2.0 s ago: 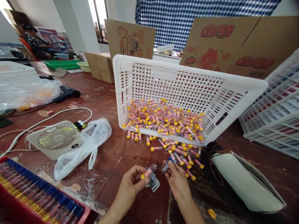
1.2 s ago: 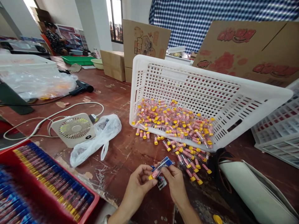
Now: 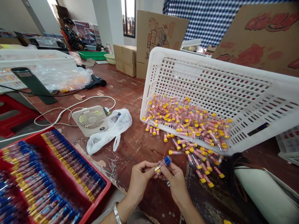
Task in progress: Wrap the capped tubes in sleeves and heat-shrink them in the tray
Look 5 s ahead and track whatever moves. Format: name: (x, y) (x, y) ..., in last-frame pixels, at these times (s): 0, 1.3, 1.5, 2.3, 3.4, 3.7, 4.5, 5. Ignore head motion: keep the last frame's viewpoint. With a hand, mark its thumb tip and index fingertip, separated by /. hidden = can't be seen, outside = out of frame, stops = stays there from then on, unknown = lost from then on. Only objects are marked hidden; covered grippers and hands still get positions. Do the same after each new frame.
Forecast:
pink tube with yellow cap: (162, 165) outside hidden hidden hidden hidden hidden hidden
blue printed shrink sleeve: (163, 164) outside hidden hidden hidden hidden hidden hidden
pink tube with yellow cap: (175, 152) (175, 152) (175, 152) (175, 152) (162, 175) (162, 173) (160, 167) (158, 166)
blue printed shrink sleeve: hidden hidden hidden (165, 166) (178, 161) (173, 163) (162, 165) (159, 164)
left hand: (159, 167)/(157, 167) outside outside (166, 189)/(170, 182) (168, 180)/(165, 173) (167, 179)/(164, 173) (159, 169)/(160, 167) (157, 168)/(155, 168)

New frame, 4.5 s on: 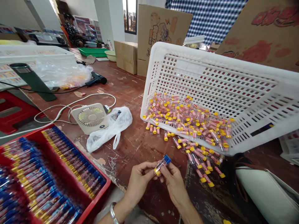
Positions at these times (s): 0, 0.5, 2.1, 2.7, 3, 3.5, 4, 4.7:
blue printed shrink sleeve: hidden hidden hidden (166, 167) (172, 164) (183, 165) (180, 160) (172, 162)
left hand: (160, 169)/(161, 167) (158, 168)/(156, 167) outside/(56, 219) (167, 187)/(171, 181) (165, 169)/(169, 167) (165, 140)/(167, 138) (167, 175)/(165, 170) (167, 175)/(163, 165)

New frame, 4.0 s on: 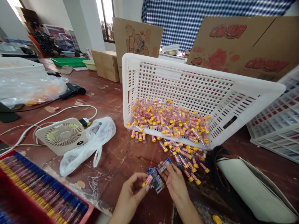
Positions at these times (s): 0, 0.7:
blue printed shrink sleeve: (164, 166) (155, 170)
right hand: (167, 163)/(166, 164) (151, 176)/(149, 171)

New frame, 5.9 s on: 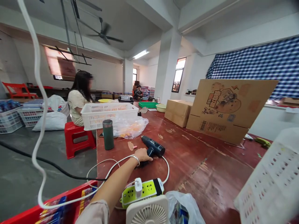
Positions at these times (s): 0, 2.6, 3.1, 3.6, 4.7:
dark corded heat gun: (152, 147) hidden hidden (205, 221) outside

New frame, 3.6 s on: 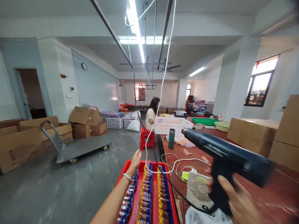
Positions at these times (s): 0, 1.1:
dark corded heat gun: (227, 159) (139, 141)
left hand: (142, 153)/(143, 151) (149, 141)/(149, 143)
right hand: (210, 171)/(204, 170) (144, 146)/(144, 145)

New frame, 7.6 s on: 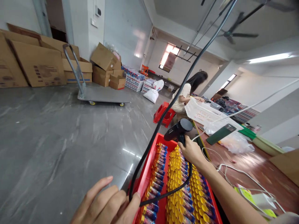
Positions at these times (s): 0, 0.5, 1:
dark corded heat gun: (180, 131) (187, 137) (191, 145)
right hand: (181, 141)/(183, 139) (190, 148)/(191, 147) (197, 157)/(196, 156)

